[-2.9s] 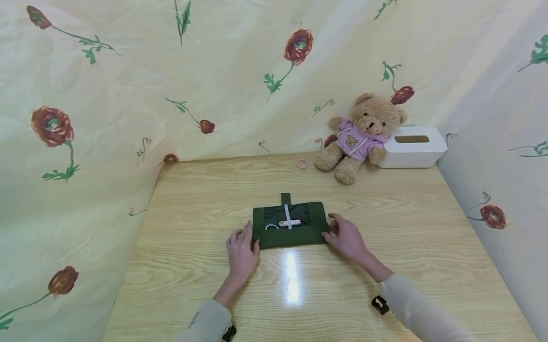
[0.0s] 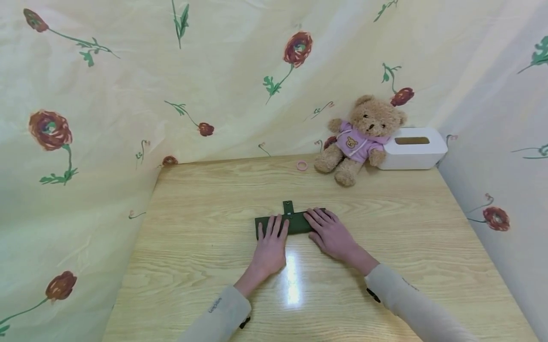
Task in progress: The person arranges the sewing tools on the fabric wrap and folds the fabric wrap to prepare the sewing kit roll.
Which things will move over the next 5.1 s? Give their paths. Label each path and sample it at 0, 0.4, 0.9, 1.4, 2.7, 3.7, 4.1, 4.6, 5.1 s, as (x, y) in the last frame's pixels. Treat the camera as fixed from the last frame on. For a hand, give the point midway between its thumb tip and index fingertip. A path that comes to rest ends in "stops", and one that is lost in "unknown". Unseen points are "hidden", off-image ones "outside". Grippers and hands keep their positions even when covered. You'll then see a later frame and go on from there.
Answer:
right hand: (316, 224) (317, 219) (299, 201) (300, 206) (302, 220) (302, 217) (301, 225) (300, 228) (301, 230)

